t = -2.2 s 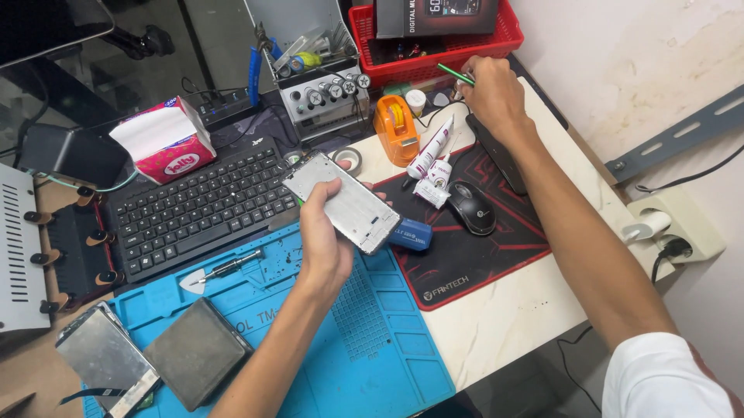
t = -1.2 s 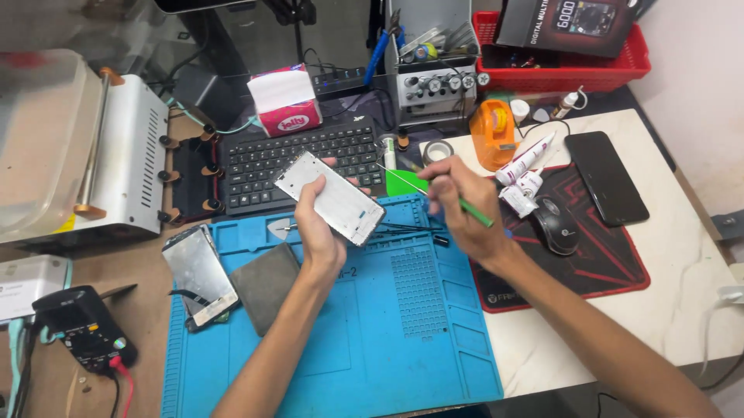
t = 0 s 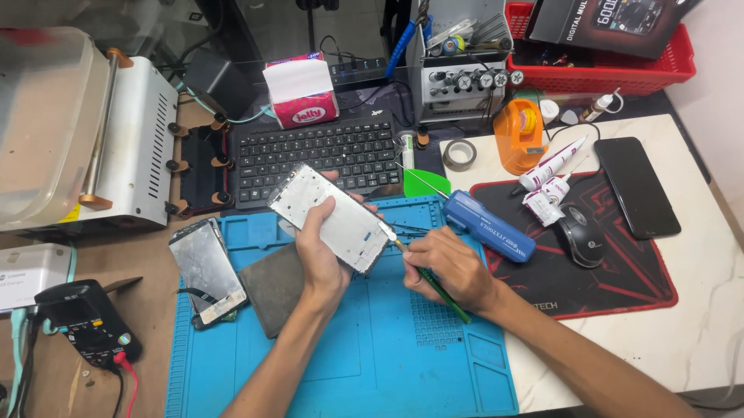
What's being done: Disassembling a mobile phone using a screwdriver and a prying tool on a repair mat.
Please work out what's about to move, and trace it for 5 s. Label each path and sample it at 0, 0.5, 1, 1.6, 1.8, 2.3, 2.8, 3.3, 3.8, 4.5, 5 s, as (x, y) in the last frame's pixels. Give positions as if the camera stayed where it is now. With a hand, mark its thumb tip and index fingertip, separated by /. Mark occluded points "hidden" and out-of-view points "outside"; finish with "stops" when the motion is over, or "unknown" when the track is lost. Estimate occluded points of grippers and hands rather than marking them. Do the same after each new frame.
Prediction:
silver phone frame with black edges: (330, 218) (323, 219) (323, 218) (335, 223) (329, 220) (328, 222) (326, 220) (324, 220) (329, 222) (329, 222) (343, 229)
left hand: (331, 194)/(341, 180) (323, 194)/(338, 178) (321, 193)/(333, 177) (339, 200)/(348, 186) (330, 196)/(338, 182) (329, 198)/(333, 185) (327, 198)/(330, 183) (327, 198)/(330, 185) (338, 193)/(329, 185) (334, 199)/(327, 187) (348, 207)/(347, 192)

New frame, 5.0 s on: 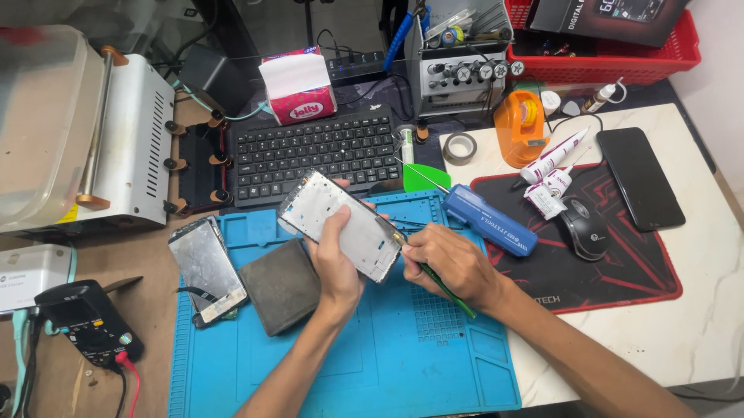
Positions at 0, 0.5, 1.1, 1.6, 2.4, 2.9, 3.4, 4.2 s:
left hand: (346, 203)/(345, 188) (347, 199)/(341, 188) (351, 201)/(344, 184) (349, 204)/(347, 189) (360, 206)/(359, 188) (347, 193)/(340, 181) (333, 193)/(334, 177) (352, 197)/(348, 182)

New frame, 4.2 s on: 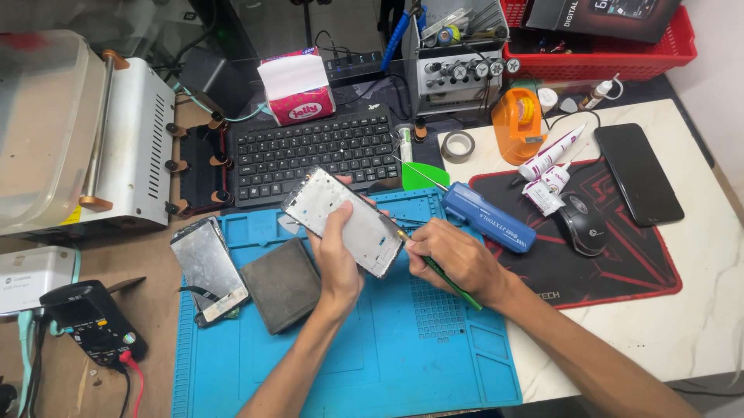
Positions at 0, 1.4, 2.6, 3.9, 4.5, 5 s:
silver phone frame with black edges: (344, 222) (348, 226) (349, 228) (358, 232) stops
left hand: (350, 195)/(346, 181) (357, 205)/(353, 188) (362, 204)/(356, 189) (369, 214)/(364, 195) (380, 210)/(370, 202) (378, 208)/(369, 202)

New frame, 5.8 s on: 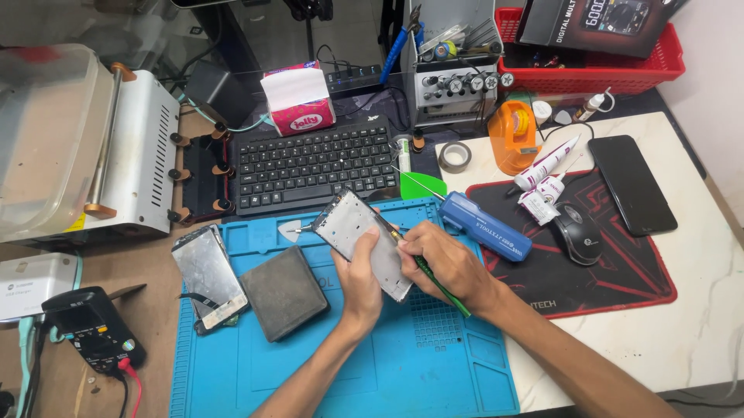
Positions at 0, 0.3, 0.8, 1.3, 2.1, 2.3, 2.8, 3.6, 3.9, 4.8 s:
left hand: (385, 224)/(373, 219) (377, 210)/(364, 207) (384, 217)/(370, 212) (384, 220)/(372, 213) (373, 211)/(362, 206) (377, 215)/(364, 210) (388, 219)/(371, 217) (386, 218)/(371, 212) stops

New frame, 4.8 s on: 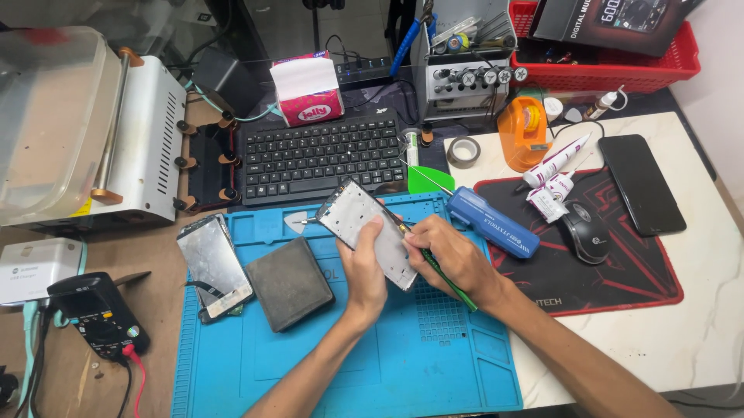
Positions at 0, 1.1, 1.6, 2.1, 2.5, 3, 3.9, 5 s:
silver phone frame with black edges: (370, 233) (369, 232) (394, 238) (406, 239) (414, 239) (400, 234) (402, 234) (410, 239)
green-handled prying blade: (430, 258) (437, 255) (448, 230) (435, 237) (446, 226) (455, 222) (447, 226) (448, 229)
left hand: (397, 207)/(382, 205) (388, 213)/(381, 204) (378, 213)/(413, 194) (410, 219)/(409, 203) (418, 216)/(422, 201) (387, 206)/(405, 197) (404, 210)/(409, 186) (419, 217)/(424, 204)
right hand: (405, 243)/(412, 248) (412, 239)/(412, 233) (410, 219)/(407, 214) (409, 231)/(415, 219) (407, 222)/(420, 219) (430, 209)/(434, 214) (411, 216)/(407, 211) (407, 222)/(426, 225)

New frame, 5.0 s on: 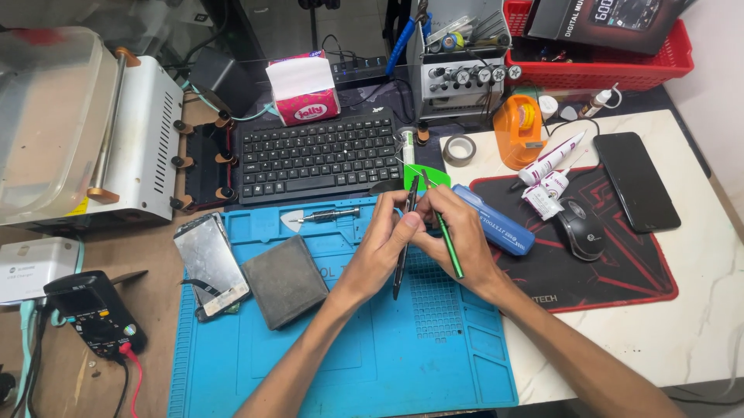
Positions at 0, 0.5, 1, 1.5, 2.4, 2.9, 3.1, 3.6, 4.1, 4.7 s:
silver phone frame with black edges: (406, 237) (403, 241) (384, 232) (399, 239) (356, 222) (357, 223) (358, 225) (360, 224) (367, 227) (366, 228)
green-handled prying blade: (443, 226) (442, 229) (447, 226) (441, 229) (422, 272) (424, 265) (426, 265) (426, 263) stops
left hand: (413, 214)/(419, 201) (410, 216)/(415, 199) (351, 200)/(404, 189) (402, 214)/(405, 194) (359, 196)/(371, 174) (362, 200)/(372, 175) (367, 201)/(376, 177) (369, 200)/(375, 175) (377, 206)/(380, 184) (375, 203)/(378, 182)
right hand: (403, 220)/(422, 223) (408, 219)/(418, 223) (416, 206)/(409, 210) (404, 219)/(408, 216) (397, 249)/(396, 246) (400, 246)/(404, 242) (402, 245)/(404, 246) (404, 244)/(407, 247) (405, 240)/(412, 247) (399, 239)/(408, 242)

